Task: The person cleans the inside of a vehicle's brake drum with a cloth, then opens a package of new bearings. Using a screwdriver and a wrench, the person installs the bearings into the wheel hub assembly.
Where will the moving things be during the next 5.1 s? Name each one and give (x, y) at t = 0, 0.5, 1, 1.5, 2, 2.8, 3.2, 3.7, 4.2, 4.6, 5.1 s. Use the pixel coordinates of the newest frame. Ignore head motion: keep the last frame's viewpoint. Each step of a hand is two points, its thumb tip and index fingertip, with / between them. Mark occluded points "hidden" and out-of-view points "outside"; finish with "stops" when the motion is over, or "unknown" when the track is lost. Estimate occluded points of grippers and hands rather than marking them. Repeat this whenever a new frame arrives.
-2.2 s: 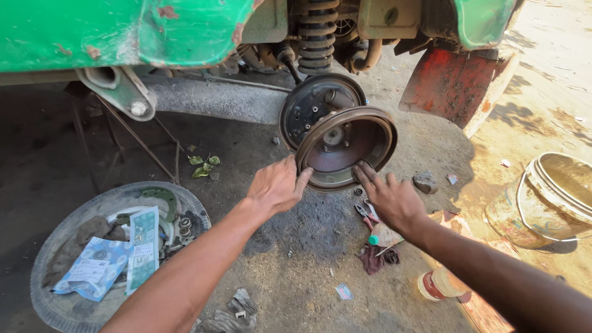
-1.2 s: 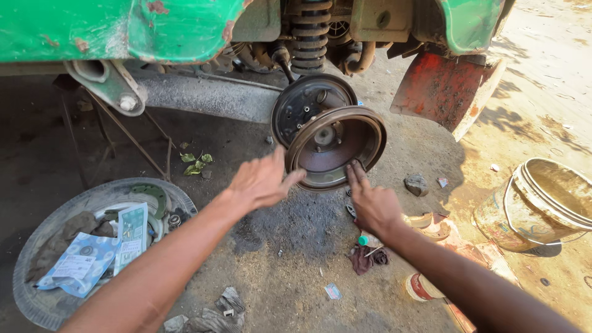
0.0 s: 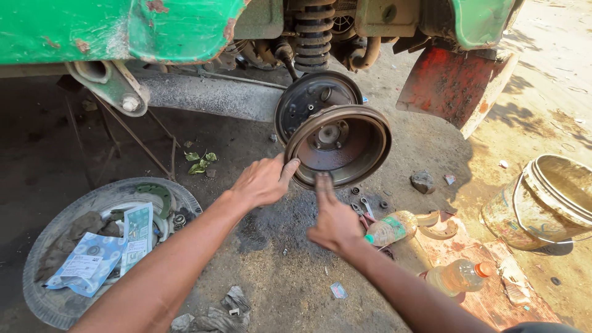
small piece of sandpaper: hidden hidden hidden hidden hidden hidden hidden (323, 189) (239, 212) (153, 217) hidden
grey striped cloth: (222, 313) (222, 313) (222, 313) (222, 313) (222, 313) (222, 313) (222, 313) (222, 313) (222, 313) (222, 313) outside
left hand: (296, 166)/(287, 168) (299, 183)/(286, 197) (301, 181)/(290, 189) (297, 193)/(280, 190) (306, 186)/(298, 181) (287, 187)/(283, 187) (288, 182)/(283, 166) (244, 198)/(229, 192) (239, 206)/(239, 209) (159, 218)/(149, 217) (158, 224)/(159, 218)
right hand: (325, 227)/(327, 170) (346, 221)/(334, 169) (319, 234)/(325, 176) (336, 219)/(336, 171) (313, 218)/(312, 164) (332, 222)/(324, 172) (335, 215)/(328, 170) (326, 194)/(328, 190) (249, 215)/(251, 212) (226, 250)/(232, 240) (235, 332)/(221, 320)

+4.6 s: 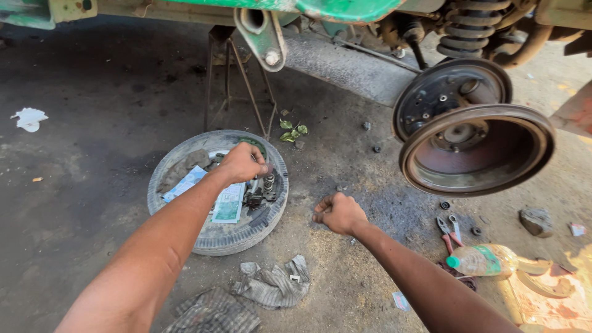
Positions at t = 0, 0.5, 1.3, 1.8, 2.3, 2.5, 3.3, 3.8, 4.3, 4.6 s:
grey striped cloth: (275, 284) (269, 287) (339, 185) (355, 211) (390, 202) (393, 206) (470, 215) (461, 173) (494, 175) (422, 169)
left hand: (267, 172)/(259, 169) (264, 177)/(265, 172) (326, 158)/(335, 157) (340, 171)/(341, 175) (362, 172)/(405, 197) (359, 166)/(400, 193) (395, 156)/(398, 165) (475, 110)/(446, 105) (459, 128)/(436, 121) (467, 125)/(442, 118)
right hand: (315, 220)/(321, 213) (301, 297)/(289, 280) (347, 176)/(343, 163) (368, 225)/(364, 183) (396, 194)/(400, 185) (409, 197)/(416, 185) (469, 212)/(485, 206) (446, 195)/(451, 165) (488, 195)/(482, 173) (421, 175)/(428, 164)

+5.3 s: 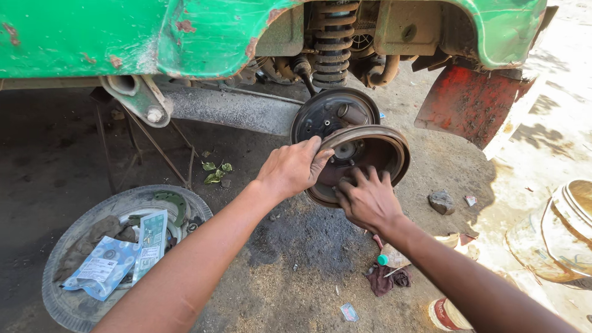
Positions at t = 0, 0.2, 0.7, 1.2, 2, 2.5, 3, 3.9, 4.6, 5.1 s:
rusty brake drum: (357, 166) (359, 165) (355, 166) (358, 165) (356, 166) (356, 168) (356, 165) (356, 163) (345, 169) (355, 165)
grey striped cloth: (346, 185) (348, 189) (348, 210) (322, 218) (404, 210) (358, 227) (317, 221) (325, 222) (412, 197) (327, 230)
left hand: (331, 152)/(315, 150) (329, 153)/(314, 150) (324, 156)/(308, 155) (318, 164)/(306, 160) (312, 178)/(309, 165) (314, 188)/(304, 185) (315, 190)/(308, 189) (314, 167)/(305, 161) (313, 203)/(301, 187) (317, 187)/(312, 183)
right hand: (347, 197)/(342, 184) (349, 191)/(345, 182) (334, 186)/(346, 185) (322, 182)/(326, 177) (361, 201)/(361, 194) (355, 199)/(354, 190) (324, 183)/(324, 177) (325, 183)/(322, 178) (361, 191)/(364, 190) (329, 188)/(331, 182)

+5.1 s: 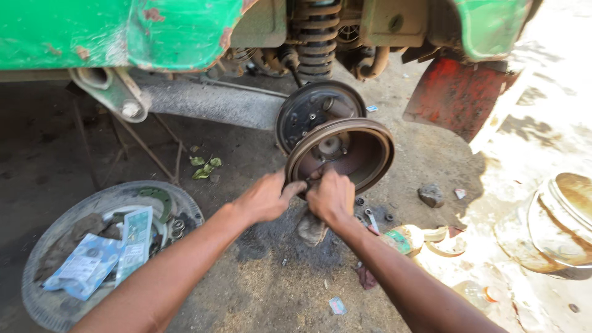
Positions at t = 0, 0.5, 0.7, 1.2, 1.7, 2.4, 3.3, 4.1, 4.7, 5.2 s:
grey striped cloth: (313, 225) (331, 222) (405, 182) (334, 225) (281, 218) (286, 204) (339, 164) (328, 179) (303, 180) (331, 178)
left hand: (301, 182)/(297, 178) (300, 184)/(289, 170) (306, 160)/(290, 156) (300, 159)/(290, 154) (302, 156)/(293, 151) (293, 175)/(288, 169) (301, 183)/(294, 170) (297, 189)/(282, 185) (294, 181)/(285, 176) (292, 181)/(279, 177)
right hand: (314, 183)/(316, 177) (330, 187)/(333, 168) (347, 180)/(345, 162) (341, 190)/(342, 185) (318, 192)/(317, 184) (309, 172)/(314, 170) (351, 180)/(352, 159) (341, 198)/(330, 172) (312, 195)/(314, 172) (331, 204)/(324, 186)

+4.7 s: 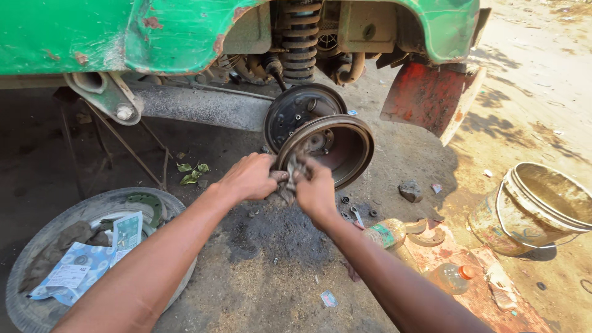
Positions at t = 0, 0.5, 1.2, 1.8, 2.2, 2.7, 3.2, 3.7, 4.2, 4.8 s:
rusty brake drum: (325, 154) (321, 154) (319, 151) (307, 151) (278, 178) (211, 192) (122, 220) (59, 247) (82, 249) (85, 248)
grey striped cloth: (293, 176) (319, 173) (378, 187) (381, 191) (355, 210) (271, 215) (157, 204) hidden hidden hidden
blue parts packet: (72, 273) (72, 273) (72, 273) (72, 273) (72, 273) (72, 273) (72, 273) (15, 270) (60, 257) (70, 252)
long teal and white packet: (127, 238) (127, 238) (127, 238) (127, 238) (127, 238) (127, 238) (127, 238) (127, 238) (83, 237) (96, 236)
left hand: (285, 175)/(276, 173) (283, 176)/(271, 174) (296, 149)/(278, 146) (281, 144)/(267, 147) (255, 181)/(232, 184) (158, 199)/(151, 196) (26, 239)/(19, 237) outside (35, 274)/(31, 282) (34, 275)/(54, 272)
right hand: (303, 189)/(304, 168) (321, 197)/(314, 181) (352, 159)/(372, 143) (361, 159)/(367, 154) (328, 183)/(342, 187) (241, 191)/(256, 189) (123, 177)/(136, 183) (76, 302)/(66, 267) (84, 292)/(89, 287) (93, 285)/(100, 284)

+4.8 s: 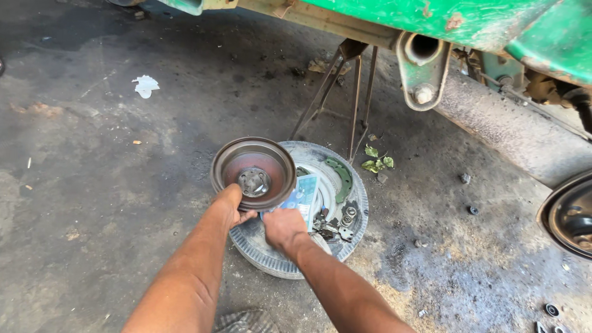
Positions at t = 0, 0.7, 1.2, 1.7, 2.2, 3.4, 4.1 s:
rusty brake drum: (253, 175) (265, 177) (211, 182) stops
grey striped cloth: hidden (359, 213) (495, 287) outside hidden outside outside
blue parts packet: (289, 201) (322, 208) (473, 230) outside outside outside outside
long teal and white packet: (306, 196) (332, 241) stops
left hand: (240, 189)/(248, 194) (297, 151)/(276, 167) (410, 204)/(417, 193) (494, 286)/(471, 281) outside/(523, 331) outside outside
right hand: (271, 227)/(274, 228) (336, 191)/(341, 180) (463, 258)/(476, 251) outside outside outside outside

